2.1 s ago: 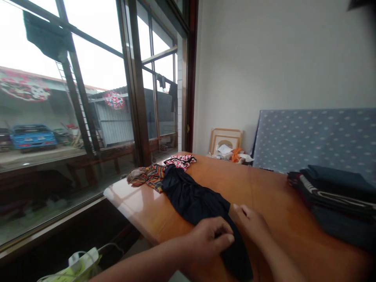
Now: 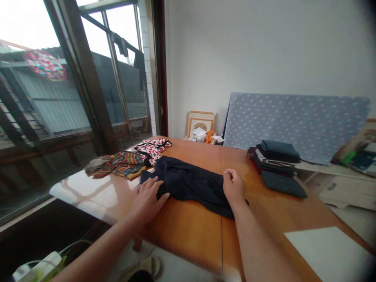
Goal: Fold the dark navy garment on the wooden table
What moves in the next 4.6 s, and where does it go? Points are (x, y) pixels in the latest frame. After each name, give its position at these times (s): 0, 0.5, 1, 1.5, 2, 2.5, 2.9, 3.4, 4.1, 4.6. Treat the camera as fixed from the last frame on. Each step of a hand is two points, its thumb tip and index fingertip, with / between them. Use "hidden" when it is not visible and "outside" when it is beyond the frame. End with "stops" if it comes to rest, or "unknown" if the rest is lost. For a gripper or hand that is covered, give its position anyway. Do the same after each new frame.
dark navy garment: (191, 185) (186, 182) (180, 181) (175, 188) (184, 206) (185, 205) (183, 208) (186, 224) (169, 241) (178, 258)
left hand: (166, 193)/(163, 182) (164, 202)/(166, 193) (162, 202)/(162, 195) (163, 205)/(158, 208) (158, 206)/(157, 200) (155, 209)/(154, 212) (155, 210)/(152, 218) (154, 210)/(151, 218) (157, 235)/(170, 245) (151, 247)/(162, 244)
right hand: (228, 173)/(225, 173) (212, 183)/(217, 175) (214, 187)/(214, 185) (233, 211)/(233, 217) (252, 225)/(252, 219) (204, 193)/(203, 193) (205, 198)/(206, 198) (259, 262)/(260, 251) outside outside

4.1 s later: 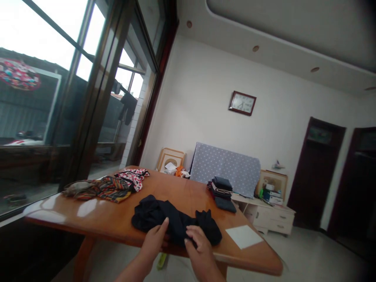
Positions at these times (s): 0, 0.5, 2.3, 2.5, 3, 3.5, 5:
dark navy garment: (175, 221) (176, 238) (168, 248) (170, 235) (178, 244) (173, 254) (175, 247)
left hand: (168, 219)/(171, 232) (154, 241)/(160, 240) (152, 242)/(154, 241) (136, 239)/(134, 237) (156, 232)/(147, 214) (168, 233)/(166, 230) (170, 196)/(169, 196)
right hand: (189, 242)/(184, 237) (176, 279)/(174, 279) unknown

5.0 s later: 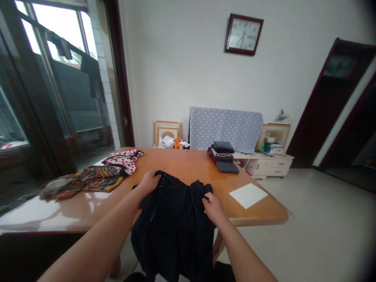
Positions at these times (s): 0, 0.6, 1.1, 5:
dark navy garment: (175, 226) (160, 236) (156, 280) (170, 181)
left hand: (160, 176)/(161, 176) (160, 149)/(158, 145) (169, 156)/(167, 148) (139, 116)/(147, 119)
right hand: (204, 200)/(202, 201) (200, 214)/(200, 217) (184, 211)/(179, 197) (216, 113)/(214, 109)

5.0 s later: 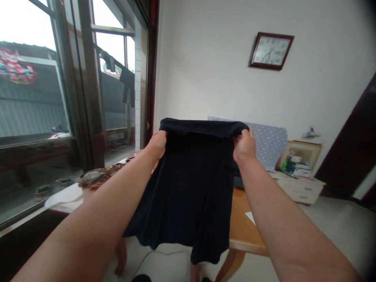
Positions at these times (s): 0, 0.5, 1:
dark navy garment: (191, 190) (186, 212) (187, 213)
left hand: (171, 127)/(176, 129) (167, 179)/(166, 181) (171, 190)/(173, 185)
right hand: (243, 130)/(241, 126) (218, 185)/(217, 186) (213, 196)/(213, 195)

